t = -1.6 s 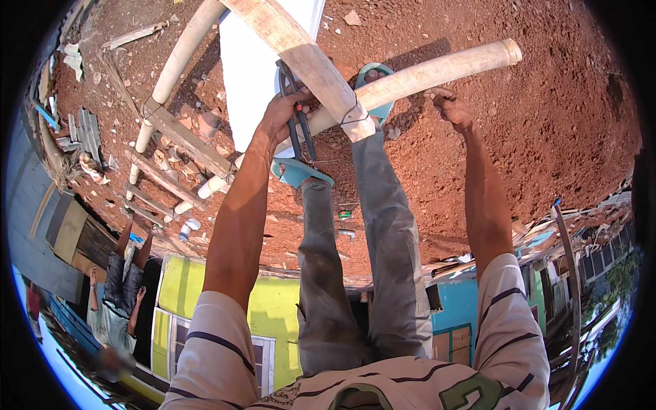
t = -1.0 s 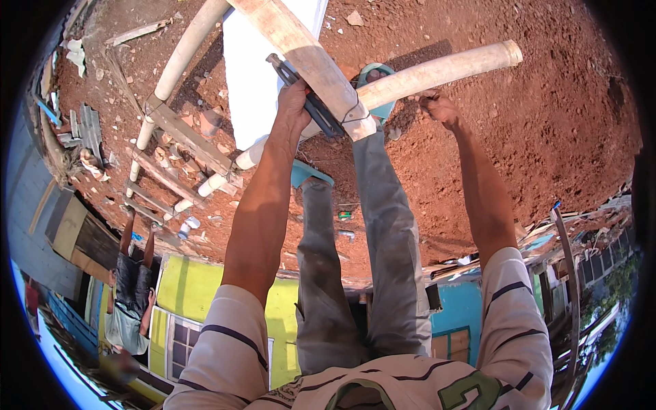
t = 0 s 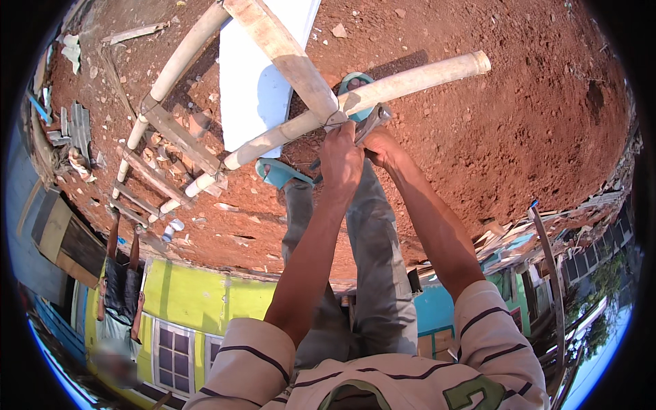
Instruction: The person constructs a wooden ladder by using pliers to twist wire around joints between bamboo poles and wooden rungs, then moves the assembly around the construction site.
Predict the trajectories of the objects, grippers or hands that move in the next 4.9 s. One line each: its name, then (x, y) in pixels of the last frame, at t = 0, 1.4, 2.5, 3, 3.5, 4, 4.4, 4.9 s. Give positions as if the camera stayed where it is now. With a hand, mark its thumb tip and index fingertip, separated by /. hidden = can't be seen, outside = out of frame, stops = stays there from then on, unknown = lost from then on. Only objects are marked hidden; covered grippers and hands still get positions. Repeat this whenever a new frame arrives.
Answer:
long pliers with black and orange handles: (361, 131) (334, 113) (263, 109) (322, 171) (411, 117) (406, 121) (409, 124) (405, 135)
thin binding wire: (335, 121) (342, 125) (339, 119) (352, 120) (344, 118) (354, 120) (355, 119) (346, 120)
left hand: (360, 140)/(352, 126) (336, 124)/(333, 120) (274, 85)/(281, 88) (320, 147)/(332, 153) (349, 119)/(362, 124) (370, 128)/(371, 131) (372, 132)/(374, 133) (372, 146)/(378, 139)
right hand: (350, 128)/(351, 132) (362, 127)/(359, 123) (356, 132)/(354, 117) (367, 123)/(367, 128) (441, 152)/(443, 128) (443, 134)/(434, 122) (427, 140)/(422, 127) (417, 144)/(424, 143)

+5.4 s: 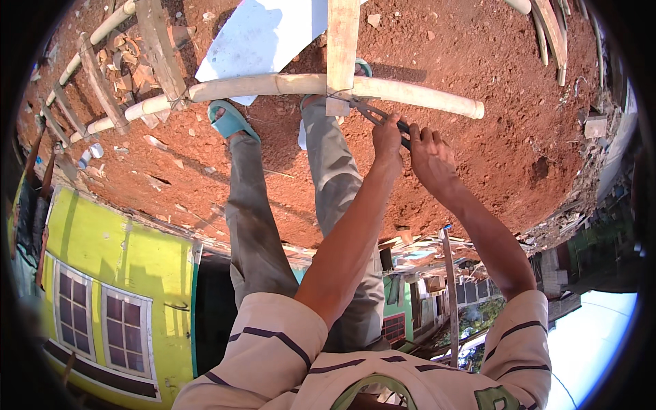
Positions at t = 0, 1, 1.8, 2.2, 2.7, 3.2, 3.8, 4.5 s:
long pliers with black and orange handles: (387, 121) (379, 130) (450, 175) (387, 132) (392, 119) (390, 117) (394, 124) (381, 146)
left hand: (395, 110)/(400, 118) (345, 117)/(327, 89) (333, 122)/(314, 91) (321, 123)/(312, 108) (323, 123)/(316, 114) (331, 114)/(324, 92) (330, 115)/(326, 90) (308, 120)/(306, 102)
right hand: (403, 166)/(407, 151) (407, 153)/(408, 142) (447, 201)/(446, 205) (413, 154)/(406, 129) (423, 135)/(404, 108) (425, 129)/(405, 109) (407, 140)/(406, 142) (373, 167)/(372, 165)

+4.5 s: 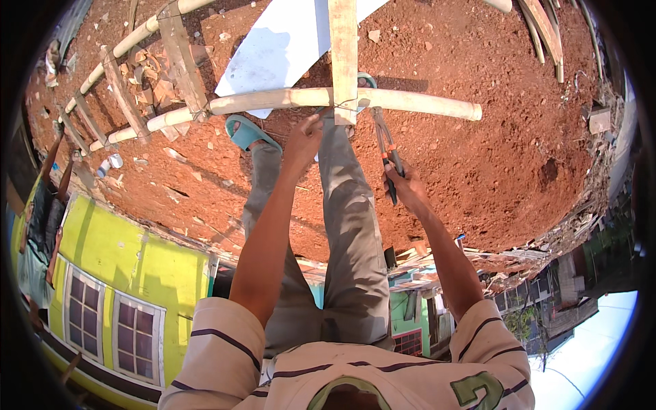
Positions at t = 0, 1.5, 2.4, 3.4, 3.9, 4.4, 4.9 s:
long pliers with black and orange handles: (386, 152) (195, 236) (69, 180) hidden hidden hidden hidden
bamboo ladder with wooden rungs: (124, 95) (124, 95) (124, 95) (124, 95) (124, 95) (123, 91) (104, 123)
left hand: (318, 130)/(317, 115) (224, 266)/(226, 260) (174, 258)/(174, 254) (94, 225)/(94, 222) (113, 243)/(116, 237) (142, 279)/(146, 278) (115, 242)/(117, 236)
right hand: (380, 171)/(379, 171) (240, 170)/(243, 168) (63, 244)/(63, 233) (65, 198)/(66, 188) (149, 150)/(165, 140) (144, 88)/(159, 78) (138, 115)/(145, 106)

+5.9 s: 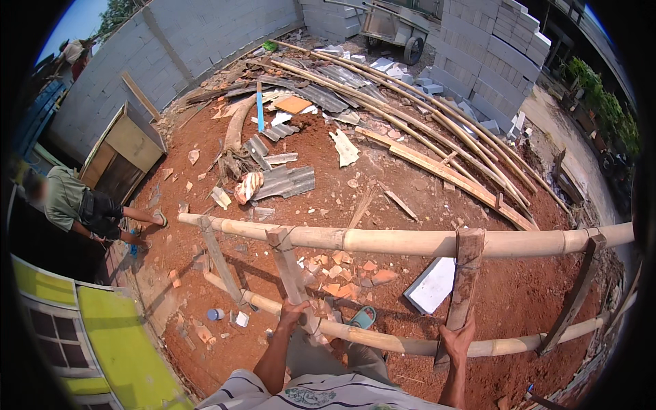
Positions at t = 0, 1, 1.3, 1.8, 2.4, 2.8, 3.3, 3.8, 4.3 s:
bamboo ladder with wooden rungs: (462, 294) (487, 204) (489, 166) (534, 177) (568, 213) (552, 222) (525, 262) (459, 349) (432, 365)
left hand: (310, 302)/(305, 295) (343, 192)/(339, 186) (415, 154)/(413, 148) (489, 176)/(490, 171) (530, 197)/(529, 194) (523, 195)/(524, 192) (500, 198)/(501, 196) (473, 248)/(469, 246) (459, 294)/(455, 290)
right hand: (443, 324)/(459, 307) (492, 230)/(507, 223) (503, 189)/(519, 186) (539, 182)/(552, 182) (573, 223)/(578, 224) (554, 224)/(558, 227) (529, 267)/(532, 279) (462, 369)/(456, 376) (431, 383)/(426, 389)

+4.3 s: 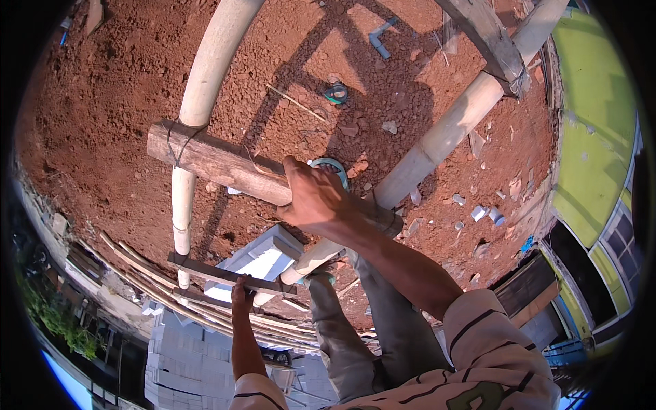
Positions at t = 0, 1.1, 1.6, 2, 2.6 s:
bamboo ladder with wooden rungs: (269, 181) (321, 160) (310, 228) (242, 400) (185, 394)
green and black tape measure: (335, 93) (327, 207) (264, 302) (260, 343) outside
left hand: (240, 278)/(244, 276) (343, 211)/(331, 190) (253, 290)/(260, 288) (248, 338)/(249, 332) outside
right hand: (285, 204)/(293, 174) (337, 198)/(345, 163) (343, 253)/(338, 210) (278, 371)/(263, 357) (204, 390)/(193, 382)

